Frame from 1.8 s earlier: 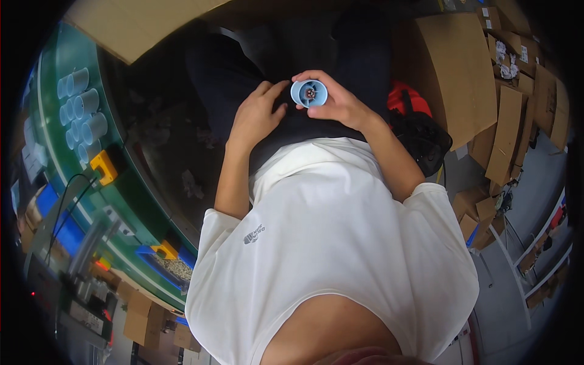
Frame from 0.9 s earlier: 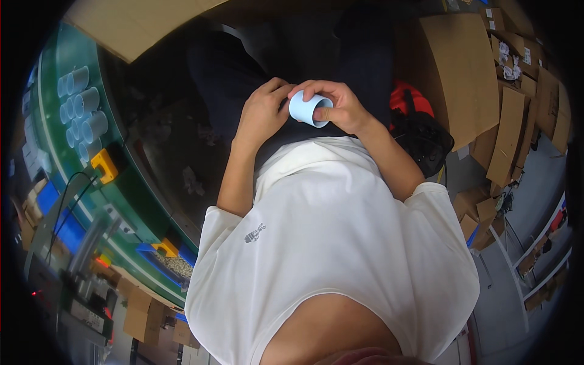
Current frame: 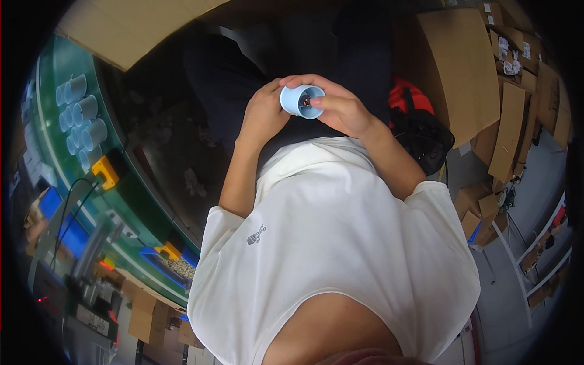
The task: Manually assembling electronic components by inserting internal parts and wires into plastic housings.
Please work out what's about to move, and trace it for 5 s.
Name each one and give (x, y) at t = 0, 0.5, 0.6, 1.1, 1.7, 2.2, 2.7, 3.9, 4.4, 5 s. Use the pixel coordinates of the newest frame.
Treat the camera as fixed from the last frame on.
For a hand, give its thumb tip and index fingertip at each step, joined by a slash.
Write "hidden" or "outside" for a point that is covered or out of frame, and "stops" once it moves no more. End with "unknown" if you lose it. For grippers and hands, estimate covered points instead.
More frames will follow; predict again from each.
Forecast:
light blue plastic housing with wired motor: (302, 100) (309, 102) (311, 98) (319, 83) (308, 87) (309, 106) (306, 125) (322, 107) (334, 107) (353, 65)
left hand: (293, 103)/(294, 89) (295, 102)/(298, 89) (299, 104)/(301, 91) (294, 91)/(283, 67) (306, 88)/(288, 57) (300, 112)/(297, 103) (302, 129)/(303, 126) (320, 124)/(323, 115) (322, 133)/(325, 126) (328, 146)/(333, 138)
right hand: (310, 98)/(293, 86) (309, 108)/(300, 94) (312, 108)/(303, 94) (316, 85)/(309, 71) (313, 99)/(304, 67) (312, 118)/(306, 87) (315, 135)/(303, 113) (330, 145)/(313, 80) (313, 143)/(323, 80) (373, 49)/(323, 56)

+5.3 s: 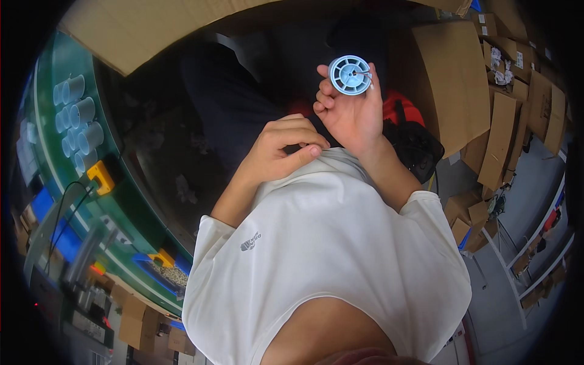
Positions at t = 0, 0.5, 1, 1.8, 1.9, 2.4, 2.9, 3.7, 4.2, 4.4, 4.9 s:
light blue plastic housing with wired motor: (349, 75) (346, 80) (338, 90) (321, 130) (323, 132) (286, 181) (285, 174) (273, 174) (264, 175) (271, 171) (272, 159)
left hand: (320, 151)/(323, 146) (316, 145)/(319, 141) (296, 124)/(298, 121) (310, 131)/(306, 124) (311, 136)/(306, 129) (272, 158)/(283, 149) (262, 179)/(283, 155) (242, 130)/(260, 123) (231, 163)/(264, 140) (240, 161)/(264, 142) (285, 153)/(294, 139)
right hand: (370, 65)/(322, 69) (370, 67)/(321, 68) (335, 95)/(335, 66) (326, 143)/(305, 105) (326, 150)/(308, 105) (285, 199)/(274, 140) (272, 184)/(278, 131) (265, 179)/(271, 129) (264, 178)/(262, 132) (270, 179)/(262, 137) (273, 137)/(269, 138)

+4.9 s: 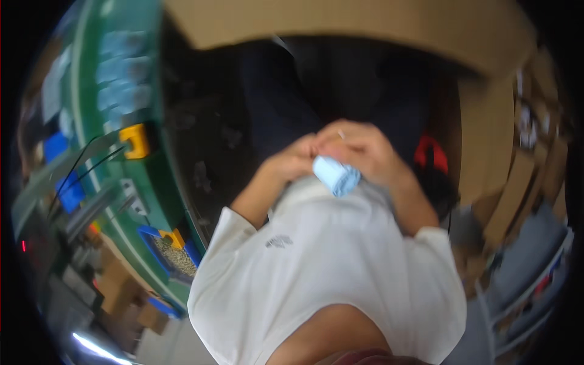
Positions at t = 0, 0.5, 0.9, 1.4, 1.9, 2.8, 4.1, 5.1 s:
light blue plastic housing with wired motor: (335, 175) (249, 118) (175, 55) (128, 18) stops
light blue plastic housing: hidden hidden hidden hidden hidden (492, 46) (381, 156) (388, 151)
left hand: (329, 171)/(341, 160) (277, 108)/(288, 108) (271, 115)/(283, 111) (273, 110)/(285, 107) (291, 102)/(305, 101) (295, 94)/(308, 94) (340, 130)/(351, 133) (334, 135)/(338, 134)
right hand: (329, 155)/(324, 154) (252, 120)/(242, 121) (127, 15)/(126, 12) unknown

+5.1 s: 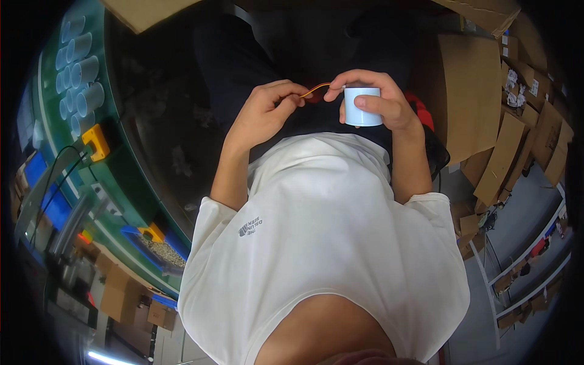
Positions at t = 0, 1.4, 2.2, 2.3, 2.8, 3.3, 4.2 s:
light blue plastic housing: (363, 106) (324, 91) (324, 93) (324, 91) (324, 91) (320, 95) (315, 98)
left hand: (299, 95)/(304, 93) (307, 99)/(305, 95) (307, 99)/(312, 91) (304, 98)/(310, 90) (304, 100)/(310, 87) (312, 103)/(313, 89) (310, 105)/(306, 94)
right hand: (356, 101)/(330, 85) (322, 105)/(316, 77) (324, 106)/(318, 79) (324, 105)/(318, 78) (323, 105)/(317, 78) (318, 108)/(312, 80) (310, 110)/(307, 81)

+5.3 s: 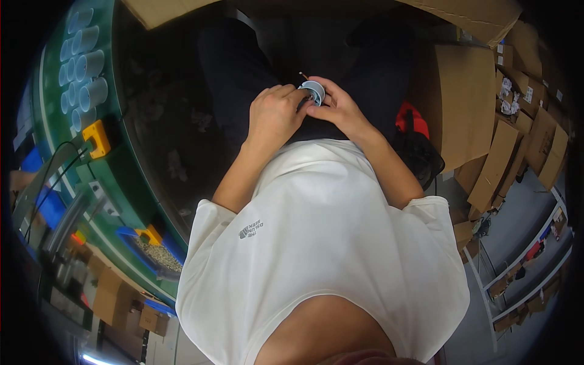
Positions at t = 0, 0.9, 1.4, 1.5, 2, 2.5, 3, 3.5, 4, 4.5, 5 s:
light blue plastic housing: (311, 94) (312, 100) (312, 106) (313, 106) (329, 99) (337, 91) (342, 91) (334, 85) (318, 69) (103, 65) (84, 17)
small motor with orange wires: (309, 95) hidden hidden hidden (305, 89) (347, 89) (355, 82) (310, 89) (305, 91) (170, 57) (129, 24)
left hand: (308, 105)/(304, 99) (292, 104)/(290, 91) (296, 76)/(299, 69) (299, 78)/(303, 76) (293, 78)/(298, 85) (319, 116)/(325, 114) (304, 101)/(311, 104) (311, 100)/(309, 114) (313, 114)/(302, 121) (182, 68)/(192, 60) (225, 76)/(220, 66)
right hand: (308, 111)/(308, 80) (305, 102)/(303, 85) (307, 115)/(301, 88) (309, 117)/(303, 87) (331, 109)/(317, 76) (357, 70)/(321, 78) (359, 71)/(322, 81) (334, 88)/(339, 67) (313, 85)/(327, 56) (125, 64)/(96, 49) unknown

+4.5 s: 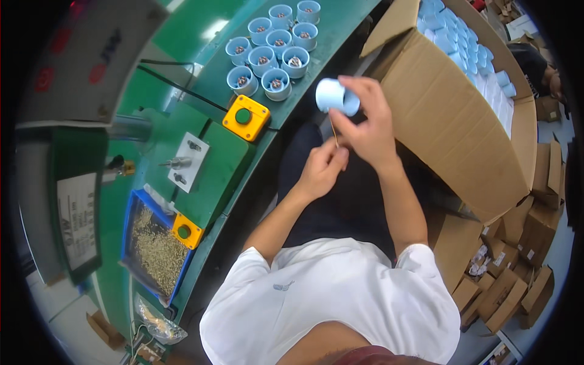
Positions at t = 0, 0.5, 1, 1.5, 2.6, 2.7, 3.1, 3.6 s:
light blue plastic housing: (337, 97) (323, 19) (320, 22) (320, 22) hidden hidden hidden hidden
small motor with orange wires: (334, 130) (321, 67) (309, 21) hidden hidden hidden hidden hidden
light blue plastic housing: hidden hidden (454, 61) (530, 91) (485, 225) (473, 229) (391, 252) (397, 256)
left hand: (348, 152)/(350, 151) (329, 166)/(330, 156) (335, 168)/(336, 163) (343, 171)/(343, 169) (370, 168)/(376, 158) (376, 166)/(380, 157) (390, 219)/(389, 229) (380, 218)/(380, 225)
right hand: (338, 112)/(344, 80) (327, 27)/(329, 4) (459, 55)/(464, 56) (532, 91)/(526, 103) (493, 225)/(501, 224) (482, 229)/(491, 224) (393, 239)/(404, 219) (402, 244)/(404, 229)

